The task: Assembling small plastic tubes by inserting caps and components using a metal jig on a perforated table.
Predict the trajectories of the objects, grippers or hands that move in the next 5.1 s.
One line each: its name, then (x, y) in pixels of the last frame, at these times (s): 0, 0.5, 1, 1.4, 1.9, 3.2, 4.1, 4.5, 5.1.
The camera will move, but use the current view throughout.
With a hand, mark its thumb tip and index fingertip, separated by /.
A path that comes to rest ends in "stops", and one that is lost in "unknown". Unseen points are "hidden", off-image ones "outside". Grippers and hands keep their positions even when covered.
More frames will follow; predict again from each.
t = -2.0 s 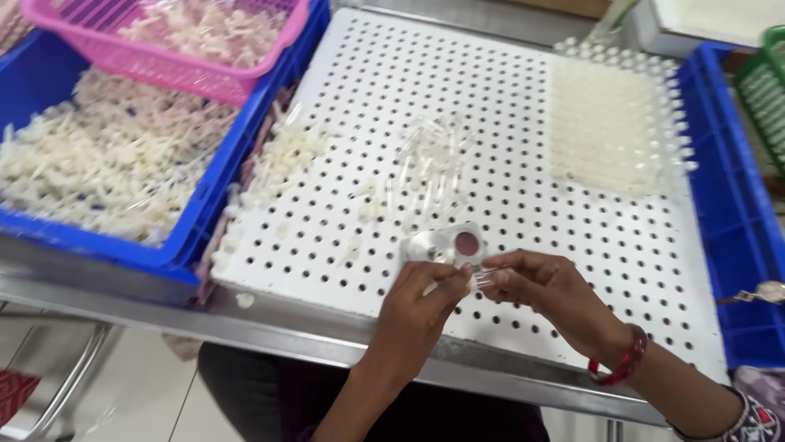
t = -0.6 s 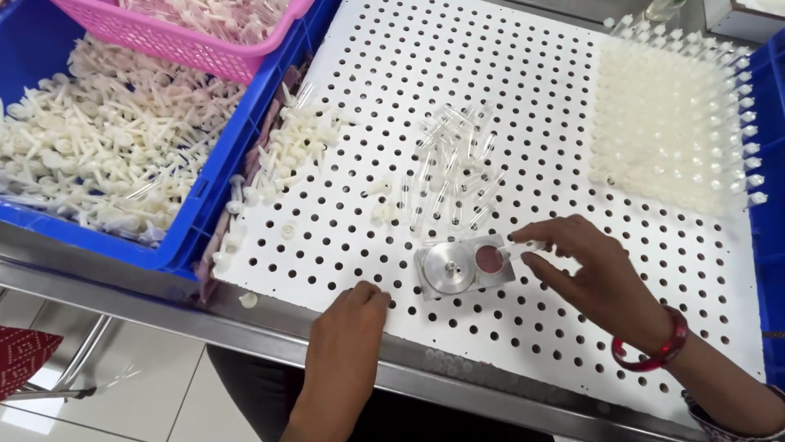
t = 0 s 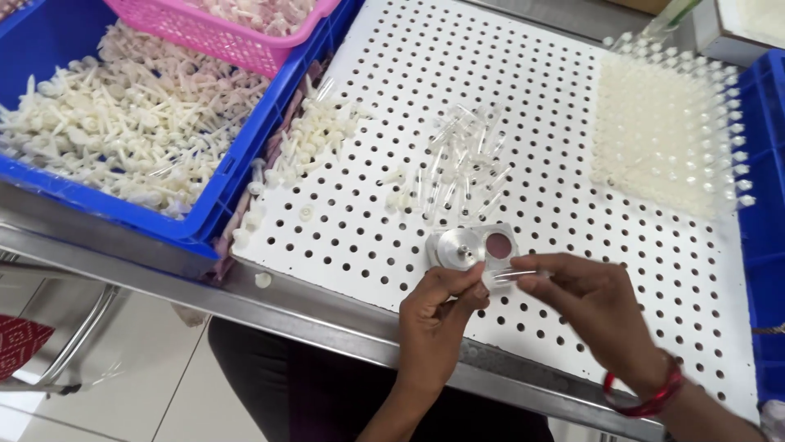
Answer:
clear plastic tube: (513, 276) (607, 201) hidden hidden hidden hidden hidden hidden hidden
white plastic cap with stem: (487, 279) (585, 195) hidden hidden hidden hidden hidden hidden hidden
clear plastic tube: hidden hidden hidden (515, 239) (524, 262) hidden hidden hidden hidden
clear plastic tube: hidden hidden hidden hidden hidden (525, 204) (509, 279) (532, 268) hidden
white plastic cap with stem: hidden hidden hidden hidden hidden hidden (482, 283) (506, 279) hidden
left hand: (482, 289)/(484, 265) (442, 224)/(427, 192) (408, 222)/(404, 209) (378, 297)/(392, 270) (483, 289)/(483, 264) (385, 252)/(386, 229) (475, 296)/(476, 272) (484, 288)/(491, 272) (382, 201)/(398, 170)
right hand: (525, 286)/(512, 268) (597, 206)/(601, 186) (494, 211)/(489, 205) (521, 252)/(513, 228) (532, 272)/(520, 251) (525, 216)/(530, 201) (514, 290)/(508, 272) (543, 273)/(536, 255) (634, 182)/(636, 184)

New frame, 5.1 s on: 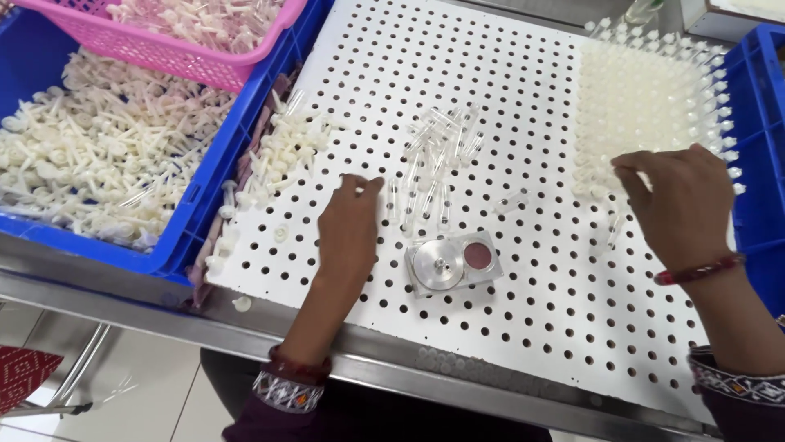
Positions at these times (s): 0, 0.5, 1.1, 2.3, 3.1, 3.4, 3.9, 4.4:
clear plastic tube: (510, 204) (510, 204) (497, 199) (478, 244) (508, 322) (524, 295) hidden hidden
white plastic cap with stem: hidden hidden hidden (442, 310) (479, 323) (497, 307) hidden hidden
left hand: (362, 211)/(376, 179) (338, 289)/(349, 267) (346, 310)/(358, 288) (441, 328)/(443, 316) (467, 333)/(477, 316) (426, 328)/(418, 302) (302, 286)/(259, 258) (281, 254)/(243, 229)
right hand: (622, 172)/(624, 174) (637, 254)/(630, 239) (508, 213)/(504, 199) (489, 265)/(483, 231) (499, 332)/(497, 311) (524, 301)/(521, 288) (623, 198)/(646, 188) (454, 128)/(452, 128)

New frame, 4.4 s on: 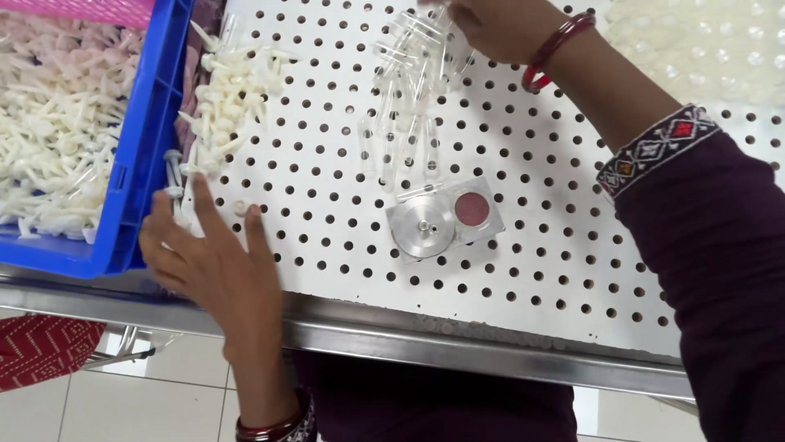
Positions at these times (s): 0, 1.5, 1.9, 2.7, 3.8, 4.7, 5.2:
clear plastic tube: hidden (504, 235) (521, 241) hidden hidden hidden hidden
white plastic cap with stem: hidden (461, 250) (492, 249) hidden hidden hidden hidden
clear plastic tube: hidden (683, 193) (683, 193) (683, 193) (507, 184) (529, 274) outside
white plastic cap with stem: hidden (220, 226) (220, 226) (220, 226) (419, 286) (504, 279) (779, 84)
left hand: (256, 211)/(206, 187) (455, 266)/(452, 241) (486, 276)/(494, 254) (249, 250)/(247, 236) (448, 296)/(420, 281) (489, 283)/(497, 274) (345, 154)/(307, 114)
right hand: (457, 19)/(454, 21) (521, 241)/(507, 219) (532, 247)/(525, 223) (759, 125)/(770, 104) (507, 217)/(491, 178) (540, 290)/(539, 271) (775, 108)/outside

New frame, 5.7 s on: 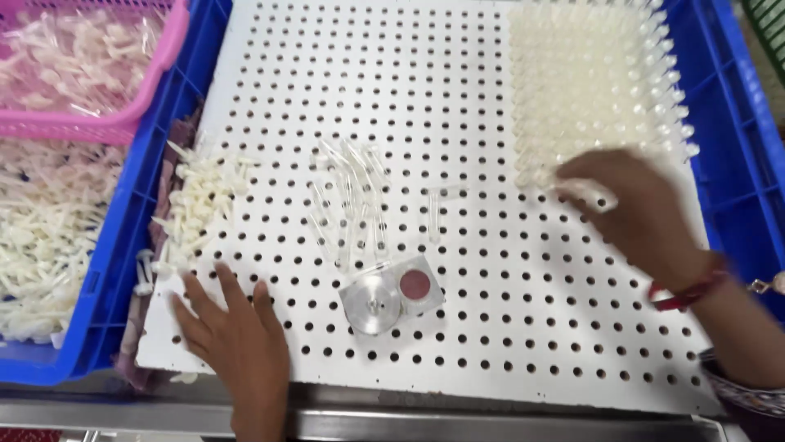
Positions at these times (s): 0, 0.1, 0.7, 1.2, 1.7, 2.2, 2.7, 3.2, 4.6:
clear plastic tube: (448, 192) (448, 192) (430, 266) (448, 289) (479, 272) hidden hidden hidden hidden
white plastic cap with stem: hidden hidden (290, 316) (409, 312) (449, 285) hidden hidden hidden hidden
clear plastic tube: (434, 219) (434, 219) (434, 219) (434, 219) (434, 219) (434, 219) (392, 227) (493, 265) (433, 273)
left hand: (259, 283)/(221, 262) (249, 298)/(219, 278) (305, 317)/(283, 307) (399, 327)/(394, 302) (353, 312)/(328, 289) (231, 285)/(186, 260) (251, 184)/(244, 144) (262, 238)/(262, 213) (339, 354)/(339, 336)
right hand: (555, 197)/(555, 176) (494, 207)/(489, 189) (440, 281)/(423, 252) (460, 298)/(450, 278) (491, 281)/(481, 261) (607, 180)/(619, 165) (423, 230)/(397, 215) (496, 275)/(494, 258) (441, 295)/(426, 266)

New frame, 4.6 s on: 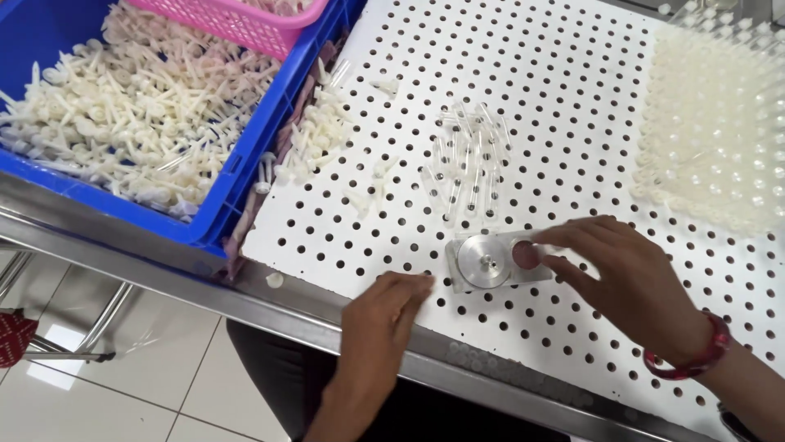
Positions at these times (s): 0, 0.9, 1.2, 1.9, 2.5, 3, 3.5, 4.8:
clear plastic tube: (540, 249) (761, 245) outside hidden hidden hidden hidden hidden
white plastic cap with stem: hidden (713, 239) (773, 224) hidden hidden hidden hidden hidden
clear plastic tube: hidden hidden hidden hidden (535, 239) (540, 279) (606, 225) hidden
white plastic cap with stem: hidden hidden hidden hidden hidden (512, 284) (573, 224) hidden
left hand: (426, 301)/(430, 284) (400, 217)/(376, 179) (373, 208)/(367, 187) (387, 238)/(380, 231) (412, 301)/(422, 285) (502, 293)/(505, 269) (457, 256)/(462, 232) (378, 307)/(397, 273)
right hand: (545, 272)/(538, 240) (729, 254)/(741, 239) outside (501, 142)/(498, 116) (538, 261)/(529, 224) (555, 287)/(544, 267) (616, 236)/(616, 217) (575, 245)/(574, 210)

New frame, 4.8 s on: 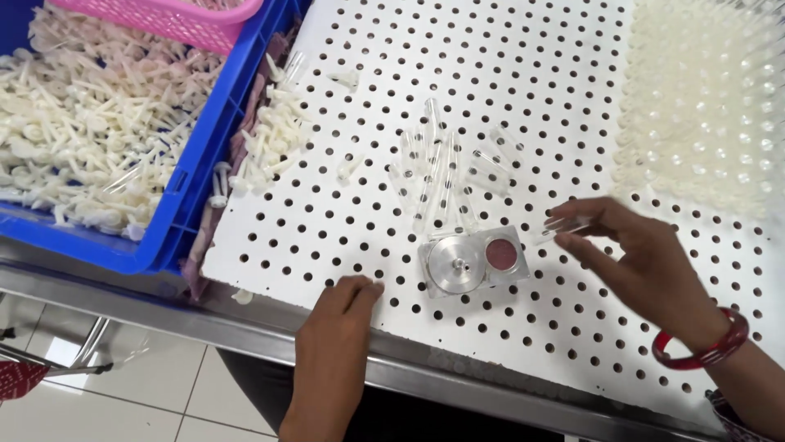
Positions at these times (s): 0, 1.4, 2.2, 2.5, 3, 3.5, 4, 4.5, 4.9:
clear plastic tube: hidden hidden (533, 238) (517, 250) (529, 271) (544, 269) hidden hidden hidden
white plastic cap with stem: hidden hidden hidden hidden (488, 286) (511, 284) hidden hidden hidden
clear plastic tube: hidden hidden hidden hidden hidden hidden hidden (558, 220) (506, 251)
white plastic cap with stem: hidden hidden hidden hidden (342, 213) (342, 213) (370, 238) (402, 266) (431, 291)
left hand: (355, 323)/(373, 286) (362, 173)/(345, 133) (353, 223)/(341, 192) (346, 210)/(346, 184) (477, 306)/(478, 286) (481, 282)/(486, 262) (354, 238)/(349, 202) (353, 290)/(357, 267) (411, 313)/(421, 288)
right hand: (561, 244)/(558, 207) (640, 203)/(660, 193) (546, 251)/(542, 215) (522, 269)/(510, 234) (550, 281)/(536, 255) (563, 274)/(559, 248) (628, 190)/(643, 173) (557, 227)/(558, 208) (520, 278)/(497, 237)

